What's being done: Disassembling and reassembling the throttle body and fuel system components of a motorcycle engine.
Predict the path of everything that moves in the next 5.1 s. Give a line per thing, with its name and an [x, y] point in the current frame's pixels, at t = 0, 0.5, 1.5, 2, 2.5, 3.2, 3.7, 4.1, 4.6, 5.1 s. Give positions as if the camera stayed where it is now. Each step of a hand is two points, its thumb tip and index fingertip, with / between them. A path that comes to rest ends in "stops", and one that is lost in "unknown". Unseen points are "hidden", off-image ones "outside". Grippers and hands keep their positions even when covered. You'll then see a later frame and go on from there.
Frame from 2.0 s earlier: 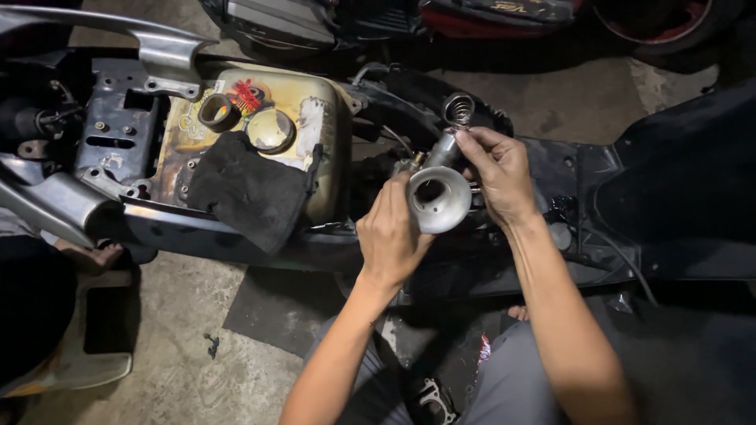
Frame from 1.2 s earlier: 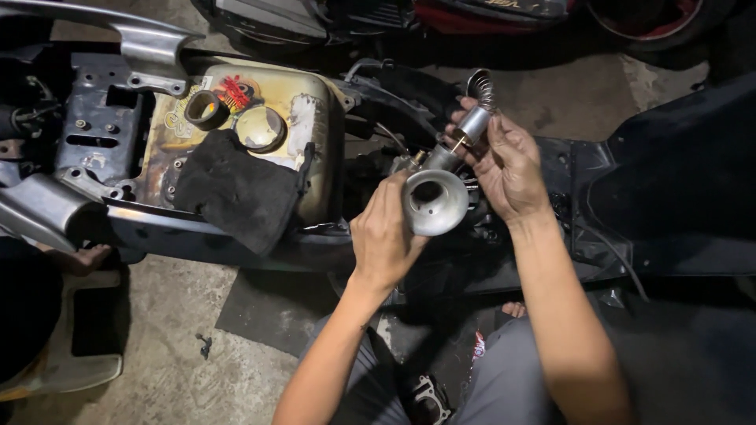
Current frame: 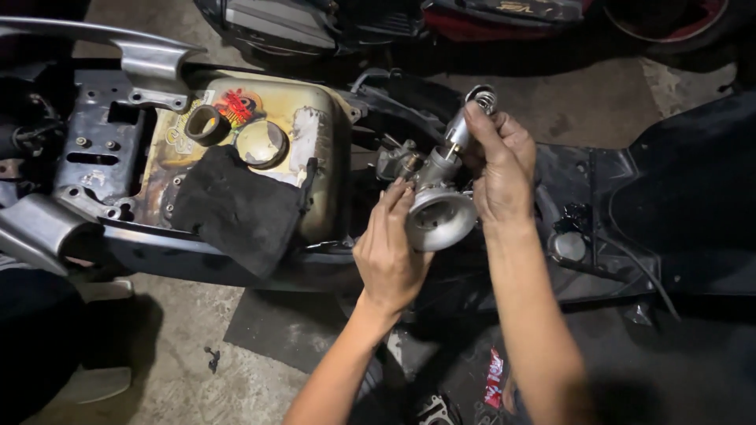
silver carburetor with flared intake: [439, 209] [442, 211] [448, 204] [448, 204] [448, 207] [450, 211] [454, 212] [454, 216] stops
throttle slide with spring and cap: [468, 119] [465, 132] [469, 131] [467, 129] [473, 126] [477, 129] [473, 139] [473, 138] [471, 142] [468, 145]
left hand: [427, 210]/[413, 192] [418, 206]/[417, 194] [430, 204]/[424, 186] [428, 203]/[424, 185] [424, 204]/[426, 188] [437, 223]/[427, 194] [439, 226]/[432, 195] [438, 228]/[429, 199] [433, 225]/[429, 200] [426, 222]/[429, 201]
right hand: [469, 106]/[478, 128] [458, 124]/[474, 142] [461, 133]/[475, 149] [460, 137]/[467, 142] [467, 128]/[475, 129] [501, 131]/[467, 110] [499, 140]/[457, 128] [473, 155]/[476, 132] [479, 157]/[475, 134] [474, 166]/[474, 140]

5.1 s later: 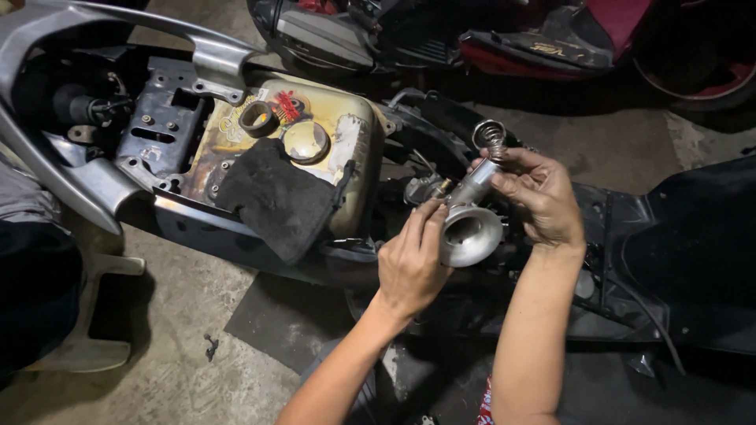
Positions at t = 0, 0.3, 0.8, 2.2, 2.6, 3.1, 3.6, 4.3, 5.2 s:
left hand: [440, 225]/[446, 206] [439, 224]/[447, 206] [439, 225]/[447, 208] [438, 221]/[445, 210] [436, 222]/[447, 211] [435, 221]/[449, 210] [445, 227]/[453, 211] [450, 246]/[452, 212] [444, 237]/[448, 209]
right hand: [493, 178]/[496, 152] [484, 183]/[489, 155] [483, 184]/[485, 162] [503, 160]/[492, 147] [494, 167]/[485, 155] [493, 170]/[486, 158] [499, 186]/[497, 178] [493, 188]/[491, 184] [491, 166]/[488, 177]

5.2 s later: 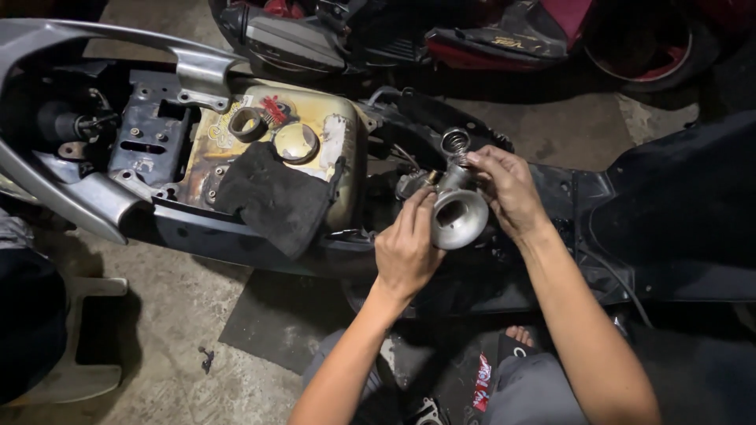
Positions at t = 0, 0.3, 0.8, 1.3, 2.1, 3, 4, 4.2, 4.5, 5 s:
silver carburetor with flared intake: [456, 214] [455, 214] [449, 210] [455, 214] [456, 213] [438, 194] [459, 180] [459, 180] [460, 182] [453, 179]
throttle slide with spring and cap: [457, 150] [454, 151] [469, 156] [474, 155] [464, 162] [445, 155] [459, 139] stops
left hand: [431, 220]/[434, 194] [428, 216]/[435, 194] [439, 218]/[430, 191] [437, 219]/[435, 195] [435, 215]/[436, 193] [435, 221]/[417, 175] [441, 202]/[445, 158] [444, 203]/[446, 162] [449, 204]/[447, 166] [455, 204]/[438, 160]
right hand: [470, 153]/[467, 163] [471, 124]/[450, 125] [487, 147]/[480, 137] [483, 163]/[489, 144] [472, 160]/[465, 152] [446, 156]/[446, 143] [462, 142]/[465, 131] [470, 137]/[464, 128] [467, 144]/[466, 131] [465, 148]/[466, 133]

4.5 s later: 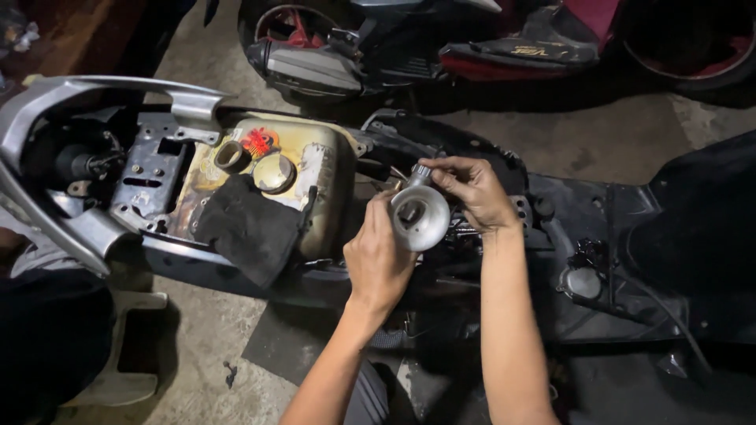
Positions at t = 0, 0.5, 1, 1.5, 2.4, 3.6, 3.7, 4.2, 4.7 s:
silver carburetor with flared intake: [418, 214] [412, 211] [418, 220] [420, 216] [425, 222] [432, 225] stops
throttle slide with spring and cap: [422, 172] [423, 171] [419, 174] [425, 169] [423, 178] [438, 180] stops
left hand: [413, 238]/[398, 199] [419, 238]/[390, 194] [404, 232]/[399, 203] [407, 241]/[400, 200] [399, 226]/[406, 204] [413, 234]/[410, 208] [414, 235]/[410, 209] [418, 232]/[411, 211] [407, 227]/[411, 211]
right hand: [428, 172]/[426, 158] [429, 175]/[429, 159] [416, 172]/[415, 159] [433, 170]/[422, 157] [424, 182]/[423, 165] [440, 187]/[432, 166] [440, 186]/[431, 165] [444, 182]/[432, 165] [440, 191]/[432, 171]

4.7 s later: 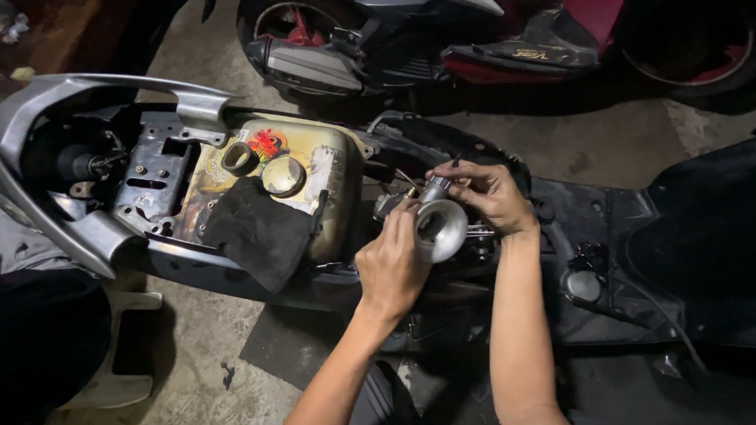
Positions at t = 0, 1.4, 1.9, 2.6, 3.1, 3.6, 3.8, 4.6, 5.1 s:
right hand: [446, 191]/[438, 171] [434, 179]/[427, 177] [441, 179]/[430, 174] [448, 183]/[436, 171] [448, 186]/[436, 174] [442, 185]/[434, 171] [448, 184]/[430, 174] [451, 186]/[438, 168] [441, 188]/[435, 169]

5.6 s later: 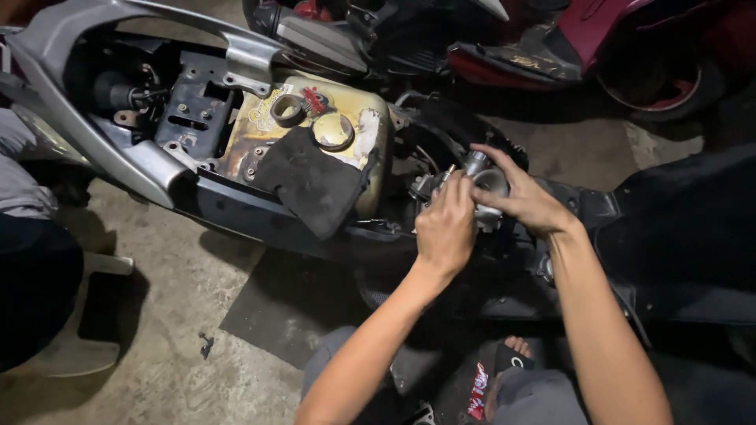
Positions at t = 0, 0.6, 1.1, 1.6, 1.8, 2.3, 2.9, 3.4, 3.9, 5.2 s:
silver carburetor with flared intake: [484, 192] [486, 201] [476, 204] [478, 203] [481, 203] [493, 188] [545, 181] [549, 179] [550, 180] [536, 185]
throttle slide with spring and cap: [476, 159] [485, 164] [477, 168] [479, 166] [481, 164] [469, 149] [517, 141] [517, 146] [526, 142] [526, 142]
left hand: [454, 191]/[468, 174] [458, 215]/[479, 176] [469, 174]/[460, 162] [488, 180]/[467, 168] [487, 178]/[468, 169] [486, 156]/[468, 156] [526, 134]/[510, 144] [523, 139]/[514, 141] [539, 138]/[529, 139] [534, 140]/[522, 142]
right hand: [465, 203]/[469, 149] [459, 207]/[474, 155] [459, 216]/[473, 157] [461, 218]/[482, 151] [465, 219]/[482, 152] [463, 218]/[515, 157] [506, 186]/[531, 177] [510, 189]/[538, 182] [536, 174]/[551, 169] [551, 166]/[540, 177]

